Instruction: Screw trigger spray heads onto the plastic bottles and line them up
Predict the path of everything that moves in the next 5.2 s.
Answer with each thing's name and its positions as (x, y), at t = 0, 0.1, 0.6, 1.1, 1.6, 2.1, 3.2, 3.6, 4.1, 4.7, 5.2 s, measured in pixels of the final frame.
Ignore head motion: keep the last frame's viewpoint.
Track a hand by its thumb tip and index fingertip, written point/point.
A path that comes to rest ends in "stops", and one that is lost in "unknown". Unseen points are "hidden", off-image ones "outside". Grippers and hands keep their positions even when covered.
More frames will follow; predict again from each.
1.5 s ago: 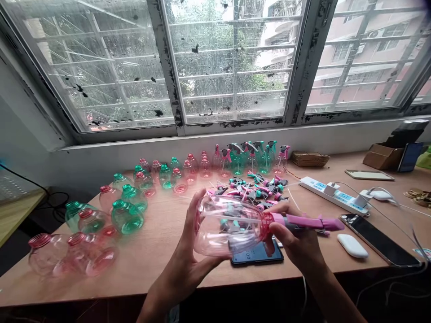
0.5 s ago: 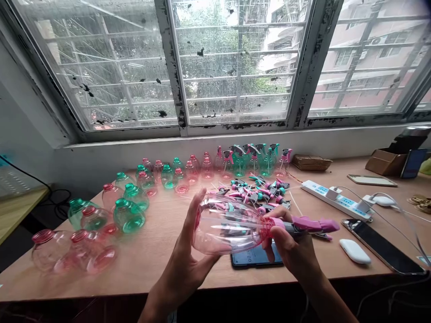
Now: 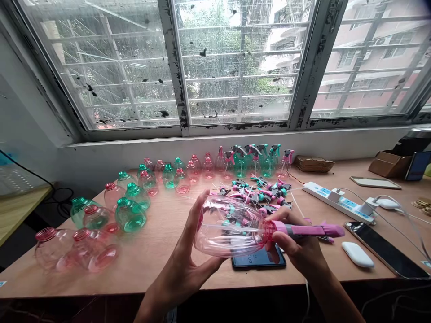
pink and grey trigger spray head: (301, 231) (302, 235) (305, 237) (307, 234) (307, 233) (307, 231) (297, 229) (296, 228) (292, 231) (296, 228) (299, 229)
left hand: (226, 256)/(196, 198) (232, 267)/(194, 196) (233, 263)/(196, 194) (233, 258)/(200, 194) (234, 266)/(205, 196) (231, 255)/(206, 199) (228, 256)/(195, 198) (223, 248)/(194, 197) (224, 245)/(192, 193) (230, 246)/(202, 192) (233, 253)/(205, 194)
right hand: (268, 232)/(269, 228) (266, 235)/(269, 230) (266, 235)/(270, 228) (270, 229)/(271, 223) (270, 228)/(272, 222) (271, 227)/(272, 221) (265, 224)/(263, 224) (265, 225)/(263, 225) (261, 226)/(264, 224) (264, 223)/(265, 220) (265, 224)/(267, 221)

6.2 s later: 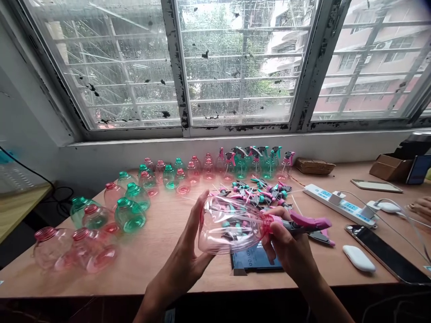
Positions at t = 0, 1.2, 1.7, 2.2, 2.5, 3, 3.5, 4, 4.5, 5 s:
pink translucent bottle: (230, 225) (224, 226) (224, 224) (232, 229) (233, 227) (237, 222) (240, 218) (238, 212) (224, 217) (226, 210)
pink and grey trigger spray head: (296, 225) (293, 232) (296, 228) (305, 230) (303, 227) (302, 220) (298, 216) (281, 211) (279, 221) (277, 223)
left hand: (219, 242)/(198, 197) (224, 248)/(201, 193) (221, 243)/(199, 194) (226, 245)/(202, 196) (234, 254)/(208, 195) (227, 242)/(205, 197) (223, 234)/(211, 198) (221, 235)/(220, 210) (213, 238)/(206, 203) (215, 243)/(208, 200)
right hand: (268, 221)/(264, 220) (260, 229)/(262, 228) (265, 226)/(265, 226) (270, 228)/(271, 225) (270, 225)/(271, 224) (275, 218)/(271, 226) (271, 216)/(271, 223) (265, 209)/(264, 222) (252, 220)/(254, 227) (254, 216)/(257, 231)

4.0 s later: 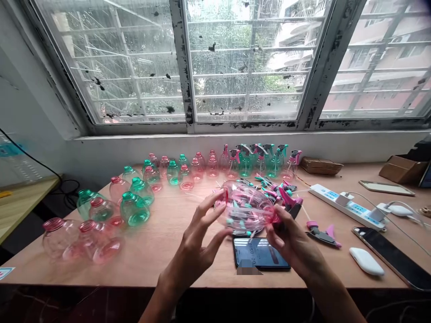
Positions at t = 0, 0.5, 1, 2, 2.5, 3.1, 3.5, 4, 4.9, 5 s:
pink translucent bottle: (245, 209) (231, 214) (232, 207) (298, 170) (294, 174) (291, 176) stops
pink and grey trigger spray head: (290, 210) (289, 220) (287, 221) (314, 161) (301, 158) (296, 157) stops
pink translucent bottle: (187, 179) (187, 179) (187, 179) (187, 179) (187, 179) (187, 179) (187, 179) (186, 183) (201, 193) (199, 194)
pink and grey trigger spray head: hidden hidden hidden hidden hidden hidden hidden (267, 188) (265, 171) (270, 173)
left hand: (227, 232)/(228, 206) (219, 235)/(212, 199) (221, 239)/(214, 196) (295, 189)/(293, 182) (277, 192)/(276, 187) (261, 191)/(259, 184) (204, 167)/(201, 160) (193, 183)/(187, 178) (201, 206)/(191, 183) (199, 204)/(188, 181)
right hand: (273, 207)/(271, 220) (260, 218)/(261, 225) (261, 213)/(263, 229) (309, 163)/(316, 165) (301, 168)/(302, 166) (300, 164)/(306, 160) (278, 182)/(279, 177) (257, 188)/(258, 186) (253, 173)/(255, 170) (257, 176)/(259, 175)

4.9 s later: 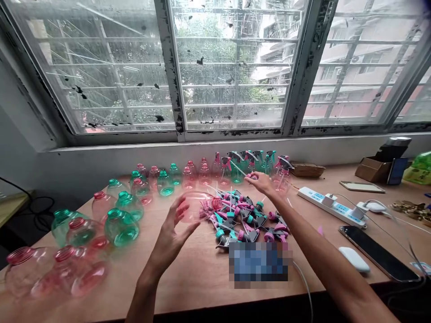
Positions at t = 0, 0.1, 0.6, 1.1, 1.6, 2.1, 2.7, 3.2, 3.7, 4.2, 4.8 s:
pink translucent bottle: (197, 206) (194, 208) (206, 209) (240, 229) (228, 223) (235, 216) (230, 220) (230, 221) (228, 219) (228, 222) (225, 227)
pink and grey trigger spray head: (257, 179) (263, 181) (299, 237) (288, 244) (289, 249) (293, 238) (290, 235) (290, 236) (287, 235) (289, 238) (286, 246)
left hand: (197, 220)/(185, 196) (195, 218)/(182, 194) (205, 223)/(193, 193) (232, 245)/(212, 204) (230, 243)/(194, 207) (220, 237)/(201, 215) (213, 237)/(204, 209) (220, 237)/(206, 209) (216, 239)/(202, 208) (227, 247)/(203, 208) (220, 253)/(201, 214)
right hand: (246, 181)/(247, 177) (251, 184)/(252, 182) (285, 238)/(280, 230) (273, 247)/(268, 232) (262, 246)/(259, 227) (264, 240)/(268, 225) (262, 237)/(268, 227) (262, 238)/(265, 230) (260, 236)/(265, 229) (262, 238)/(267, 230) (261, 244)/(266, 234)

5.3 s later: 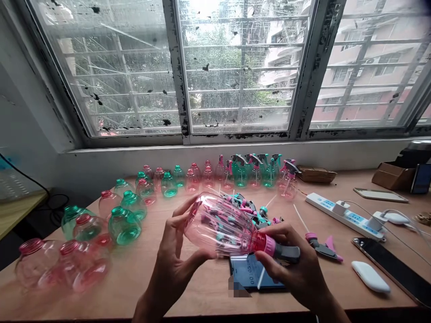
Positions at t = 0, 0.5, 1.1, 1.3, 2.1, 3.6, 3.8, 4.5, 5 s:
pink translucent bottle: (218, 225) (215, 229) (223, 223) (218, 226) (219, 227) (228, 225) (228, 228) (226, 226) (222, 226)
pink and grey trigger spray head: (283, 252) (280, 248) (286, 240) (282, 244) (287, 249) (295, 243) (297, 248) (287, 243) (287, 243)
left hand: (214, 249)/(198, 214) (206, 255)/(191, 220) (207, 246)/(196, 213) (211, 250)/(195, 213) (205, 242)/(195, 215) (204, 248)/(200, 218) (208, 255)/(200, 222) (204, 246)/(198, 216) (208, 246)/(200, 216)
right hand: (251, 251)/(260, 238) (254, 248)/(257, 238) (262, 239)/(263, 234) (257, 244)/(260, 236) (259, 250)/(262, 240) (267, 242)/(271, 236) (265, 246)/(270, 236) (260, 245)/(262, 237) (260, 242)/(263, 235)

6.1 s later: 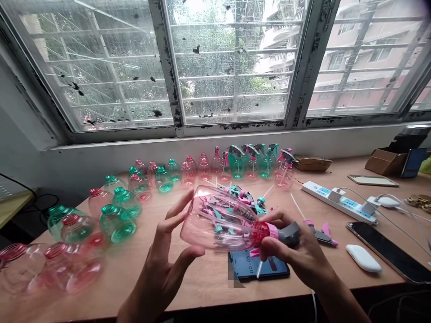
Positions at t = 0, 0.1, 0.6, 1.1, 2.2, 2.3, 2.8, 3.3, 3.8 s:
left hand: (198, 243)/(192, 214) (197, 239)/(193, 212) (205, 246)/(192, 211) (208, 249)/(192, 212) (207, 244)/(189, 208) (211, 251)/(189, 204) (207, 244)/(191, 209) (211, 245)/(192, 208) (217, 251)/(197, 204)
right hand: (260, 238)/(260, 230) (262, 232)/(261, 229) (262, 237)/(261, 229) (257, 240)/(259, 230) (260, 238)/(261, 230) (252, 243)/(257, 230) (254, 238)/(258, 227) (255, 239)/(259, 229) (260, 235)/(263, 227)

